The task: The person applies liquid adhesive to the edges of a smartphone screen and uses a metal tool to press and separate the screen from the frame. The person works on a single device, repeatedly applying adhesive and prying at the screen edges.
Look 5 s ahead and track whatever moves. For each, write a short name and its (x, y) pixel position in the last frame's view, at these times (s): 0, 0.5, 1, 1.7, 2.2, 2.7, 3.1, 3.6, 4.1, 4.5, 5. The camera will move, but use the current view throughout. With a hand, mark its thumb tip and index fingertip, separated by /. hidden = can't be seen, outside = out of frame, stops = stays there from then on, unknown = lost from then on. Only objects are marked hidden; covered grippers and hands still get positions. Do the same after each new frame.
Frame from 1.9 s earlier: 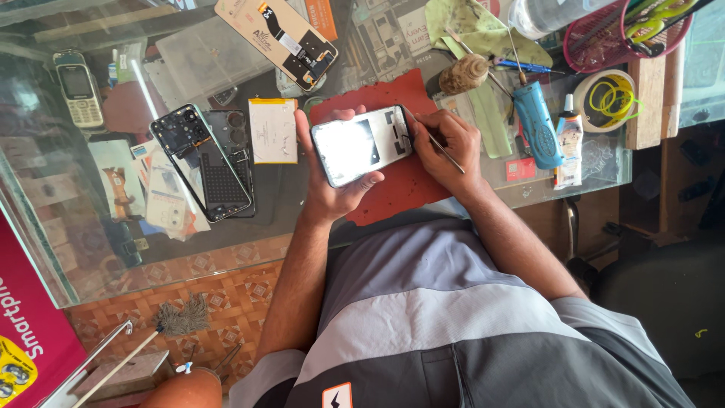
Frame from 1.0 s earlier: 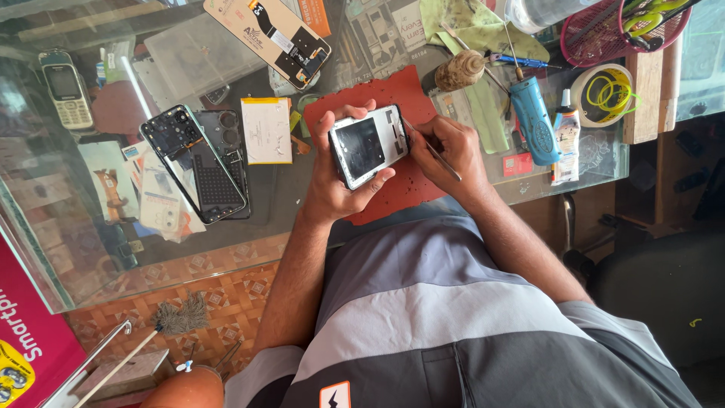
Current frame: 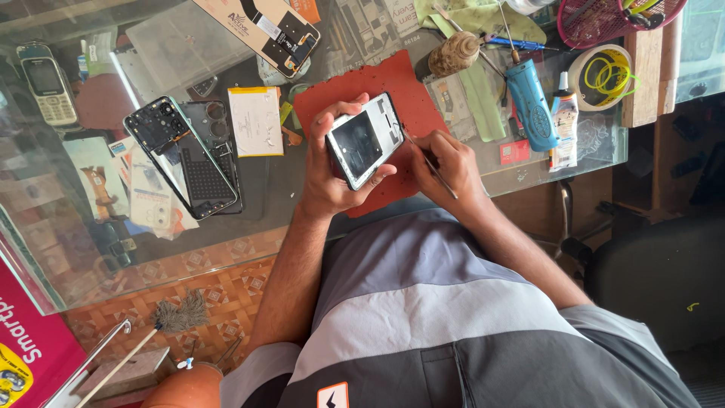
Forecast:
silver and black smartphone frame: (365, 141) (362, 138) (356, 140) (352, 137) (366, 144) (384, 157) (359, 143) (371, 153) (358, 142) (358, 146) (396, 176)
thin metal pry tool: (431, 167) (427, 159) (417, 139) (420, 137) (438, 164) (434, 167) (432, 162) (430, 161) (428, 160) (420, 151) (437, 173)
left hand: (395, 172)/(331, 110) (390, 168)/(322, 104) (387, 172)/(313, 107) (375, 161)/(300, 98) (393, 168)/(334, 122) (414, 189)/(376, 169) (394, 171)/(324, 137) (404, 184)/(354, 165) (391, 171)/(323, 140) (392, 174)/(325, 145) (415, 209)/(408, 230)
right hand: (414, 149)/(418, 148) (408, 135)/(416, 136) (399, 123)/(408, 122) (394, 117)/(398, 106) (415, 148)/(427, 154) (414, 147)/(421, 148) (412, 141)/(419, 144) (407, 141)/(415, 144) (405, 136)/(416, 139) (397, 127)/(406, 126) (414, 151)/(425, 157)

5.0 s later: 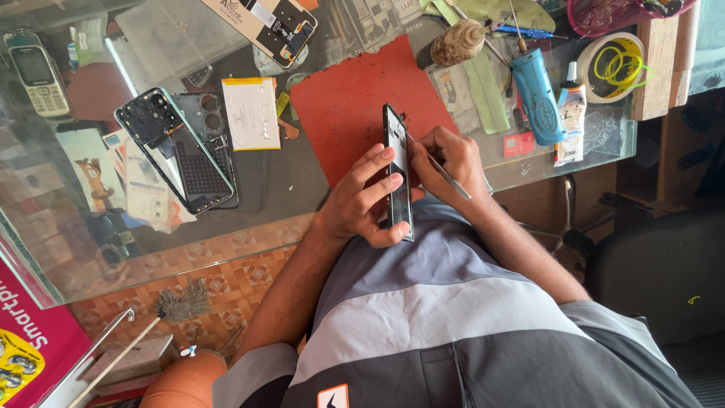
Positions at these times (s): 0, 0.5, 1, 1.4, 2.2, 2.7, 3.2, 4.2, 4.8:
silver and black smartphone frame: (398, 170) (394, 171) (381, 166) (350, 152) (356, 144) (357, 145) (356, 144) (336, 118) (339, 117)
thin metal pry tool: (439, 168) (439, 167) (431, 159) (462, 146) (474, 127) (483, 114) stops
brown-stained needle-tip squeeze bottle: (458, 43) (458, 43) (458, 43) (458, 43) (440, 85) (410, 122) (408, 121) (448, 196) (430, 207)
left hand: (416, 204)/(409, 225) (419, 198)/(405, 224) (408, 197)/(374, 200) (354, 164)/(286, 99) (348, 114)/(338, 97) (349, 114)/(343, 99) (348, 114)/(342, 99) (325, 98)/(314, 69) (330, 99)/(318, 67)
right hand: (417, 145)/(427, 151) (412, 143)/(422, 149) (408, 134)/(417, 136) (458, 120)/(449, 102) (433, 99)/(444, 51) (405, 134)/(411, 94) (403, 132)/(411, 93) (439, 207)/(443, 172) (425, 222)/(424, 186)

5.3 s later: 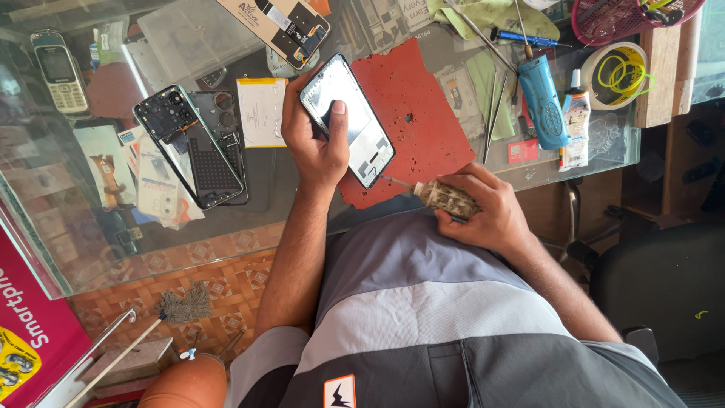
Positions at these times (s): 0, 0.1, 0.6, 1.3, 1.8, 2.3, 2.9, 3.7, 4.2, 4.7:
silver and black smartphone frame: (347, 121) (347, 121) (344, 120) (344, 123) (338, 137) (341, 143) (349, 138) (354, 143) stops
thin metal pry tool: (489, 119) (489, 119) (489, 119) hidden hidden (445, 138) (438, 138) (446, 165) (424, 170) (421, 170)
brown-stained needle-tip squeeze bottle: (446, 198) (452, 193) (465, 174) (481, 51) stops
right hand: (441, 213)/(443, 176) (446, 206)/(448, 171) (459, 186)/(466, 154) (476, 75)/(513, 41) (480, 136)/(495, 132) (434, 133)/(429, 121) (425, 126)/(430, 113) (430, 151)/(431, 148) (414, 153)/(415, 148) (410, 152)/(411, 145)

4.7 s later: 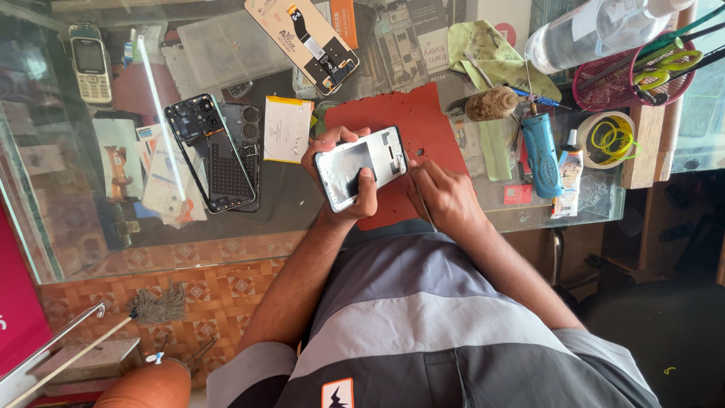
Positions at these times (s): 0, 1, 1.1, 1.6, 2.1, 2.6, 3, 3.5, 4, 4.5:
silver and black smartphone frame: (361, 168) (358, 167) (358, 167) (358, 166) (373, 186) (366, 178) (366, 177) (362, 170) (358, 159) (360, 145)
thin metal pry tool: (423, 199) (424, 177) (424, 180) (425, 177) (436, 208) (440, 201) (429, 197) (425, 186) (433, 209) (422, 198)
left hand: (368, 169)/(331, 141) (366, 170)/(329, 142) (363, 168)/(328, 140) (366, 168)/(329, 139) (377, 185)/(356, 184) (374, 180)/(344, 169) (374, 177)/(342, 163) (369, 173)/(335, 149) (348, 148)/(339, 105) (344, 110)/(340, 79)
right hand: (411, 182)/(413, 175) (410, 160)/(408, 146) (410, 159)/(408, 147) (408, 157)/(409, 148) (417, 195)/(423, 193) (421, 185)/(427, 185) (413, 181)/(417, 176) (407, 164)/(411, 160) (415, 194)/(419, 192) (400, 181)/(406, 178)

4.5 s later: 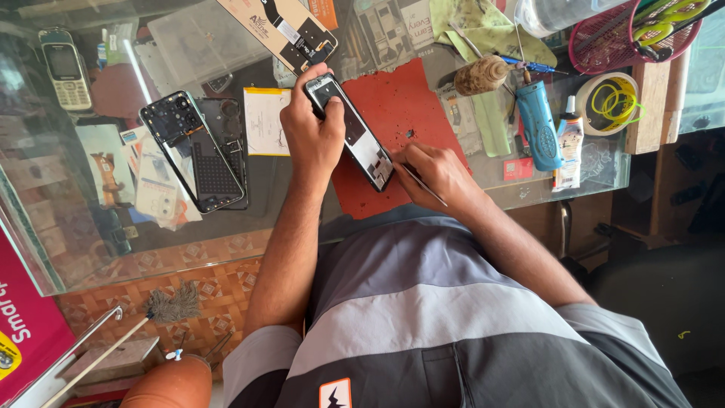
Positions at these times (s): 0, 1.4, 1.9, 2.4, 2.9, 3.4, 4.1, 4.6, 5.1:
silver and black smartphone frame: (350, 133) (370, 162) (375, 163) (375, 162) (374, 160) stops
thin metal pry tool: (419, 181) (422, 202) (431, 204) (422, 203) (420, 198) (418, 192) (409, 141) (409, 139) (407, 136)
left hand: (330, 97)/(323, 65) (362, 123)/(361, 124) (365, 123)/(363, 111) (367, 121)/(364, 105) stops
right hand: (395, 166)/(401, 163) (398, 182)/(414, 187) (410, 187)/(416, 185) (404, 187)/(410, 184) (399, 179)/(402, 175) (398, 176)/(407, 173) (379, 120)/(384, 114) (378, 118)/(385, 114) (378, 110)/(385, 110)

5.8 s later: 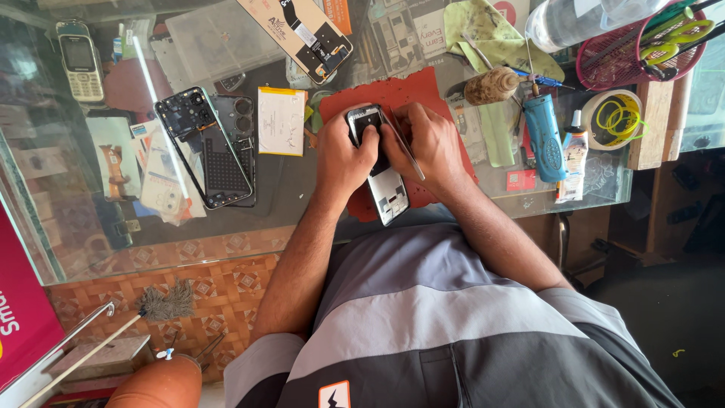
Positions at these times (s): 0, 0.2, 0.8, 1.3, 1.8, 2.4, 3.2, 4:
thin metal pry tool: (403, 146) (421, 135) (410, 136) (409, 139) (405, 144) (400, 151) (407, 151) (434, 213)
right hand: (387, 128)/(400, 118) (400, 115)/(407, 115) (385, 112)/(391, 111) (383, 114)/(390, 114) (384, 118)/(390, 116) (382, 121)/(390, 121) (386, 123)/(397, 125) (409, 190)/(418, 190)

